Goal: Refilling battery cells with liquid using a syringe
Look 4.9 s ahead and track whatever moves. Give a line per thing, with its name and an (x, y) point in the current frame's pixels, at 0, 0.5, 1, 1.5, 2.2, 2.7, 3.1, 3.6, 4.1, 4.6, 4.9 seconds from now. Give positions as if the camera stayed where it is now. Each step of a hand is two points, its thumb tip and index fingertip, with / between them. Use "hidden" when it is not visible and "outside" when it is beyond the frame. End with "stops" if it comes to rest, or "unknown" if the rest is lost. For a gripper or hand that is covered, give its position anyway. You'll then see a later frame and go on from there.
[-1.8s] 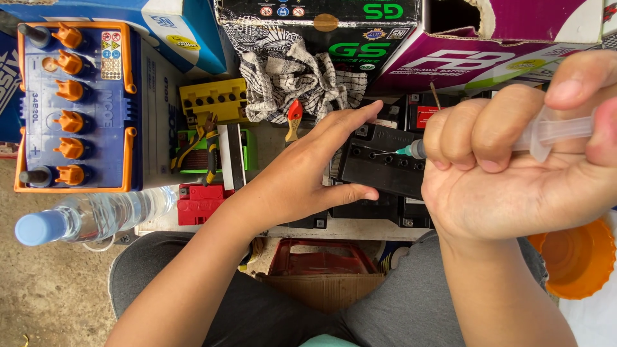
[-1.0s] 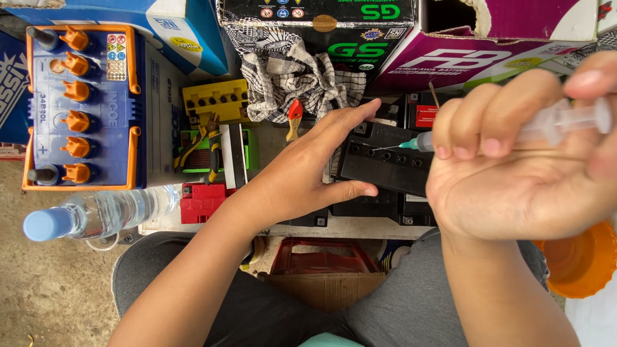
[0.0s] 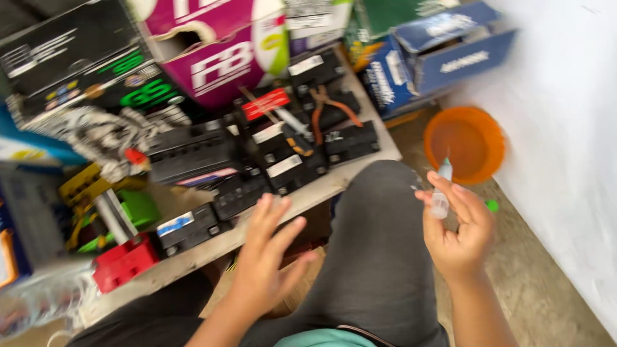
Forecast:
clear plastic syringe with green needle hub: (442, 190) (458, 195) (448, 184) (425, 178) (427, 173) (423, 169) (424, 167) (425, 166) stops
left hand: (313, 253)/(300, 221) (418, 230)/(418, 194) (424, 197)/(405, 187) (423, 188)/(403, 195) (413, 181)/(401, 187) (409, 178)/(397, 175) (410, 178)/(398, 176) (412, 174)/(400, 175) stops
right hand: (432, 201)/(456, 190) (442, 210)/(442, 194) (426, 199)/(442, 174) (415, 199)/(430, 170) (421, 185)/(419, 168) (420, 182)/(415, 167) (419, 179)/(415, 164) (419, 177)/(417, 159) (424, 173)/(421, 160) (421, 175)/(417, 161) (418, 172)/(415, 161)

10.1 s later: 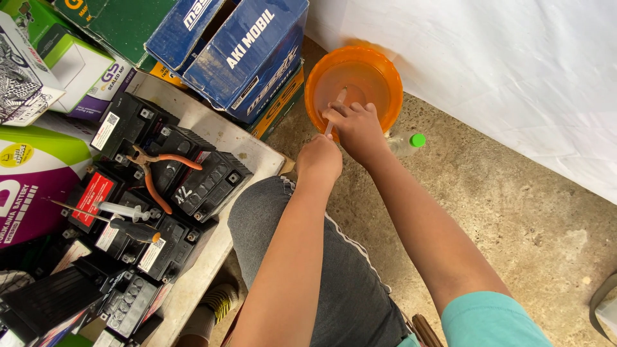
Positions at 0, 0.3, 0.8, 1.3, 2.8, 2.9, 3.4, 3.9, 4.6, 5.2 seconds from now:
clear plastic syringe with green needle hub: (336, 108) (338, 108) (344, 125) (347, 162) outside outside outside outside outside outside
left hand: (325, 135)/(317, 149) (325, 136)/(317, 150) (342, 147)/(325, 152) (314, 203)/(303, 172) outside outside outside outside stops
right hand: (339, 122)/(328, 116) (340, 123)/(330, 118) (342, 136)/(331, 126) (356, 165)/(358, 131) outside outside outside outside outside outside

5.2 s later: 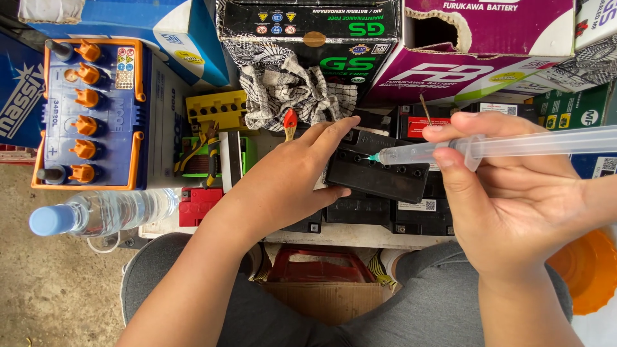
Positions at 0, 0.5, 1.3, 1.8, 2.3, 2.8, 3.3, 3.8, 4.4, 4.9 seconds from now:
right hand: (451, 140)/(573, 141) (460, 141)/(581, 154) (461, 142)/(572, 164) (458, 143)/(572, 157) (455, 142)/(585, 150) (454, 141)/(573, 150) (440, 141)/(585, 65) (445, 132)/(598, 102) (449, 136)/(574, 122) (456, 140)/(609, 139)

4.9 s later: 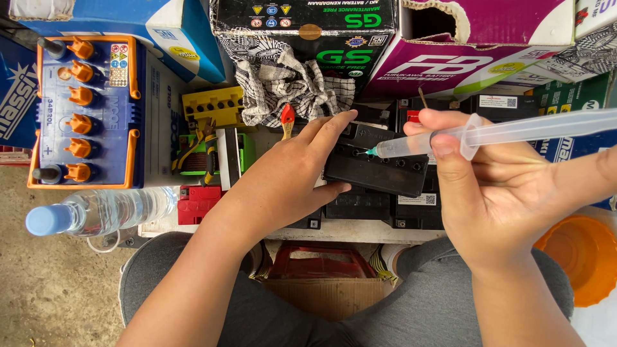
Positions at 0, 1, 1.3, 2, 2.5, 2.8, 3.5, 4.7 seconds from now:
right hand: (455, 131)/(612, 125) (457, 134)/(604, 132) (458, 134)/(601, 132) (455, 134)/(594, 134) (453, 130)/(580, 129) (449, 124)/(594, 110) (456, 134)/(591, 122) (454, 138)/(580, 127)

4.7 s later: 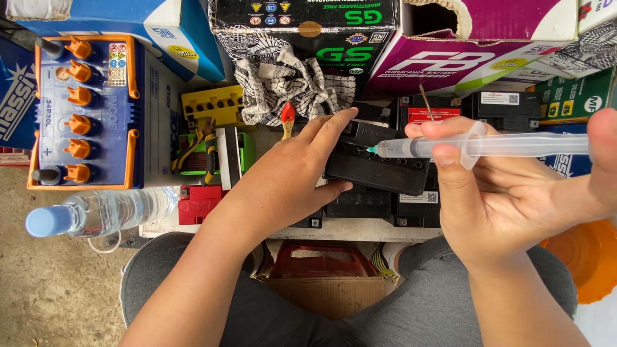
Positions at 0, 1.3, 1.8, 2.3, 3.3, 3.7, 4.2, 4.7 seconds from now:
clear plastic syringe with green needle hub: (461, 146) (460, 146) (458, 148) (460, 141) (454, 147) (455, 148) (448, 153) (447, 153)
right hand: (456, 136)/(586, 124) (456, 139)/(561, 133) (450, 143)/(556, 141) (450, 136)/(555, 121) (441, 147)/(559, 121) (439, 145)/(579, 118) (436, 156)/(537, 133) (434, 159)/(521, 137)

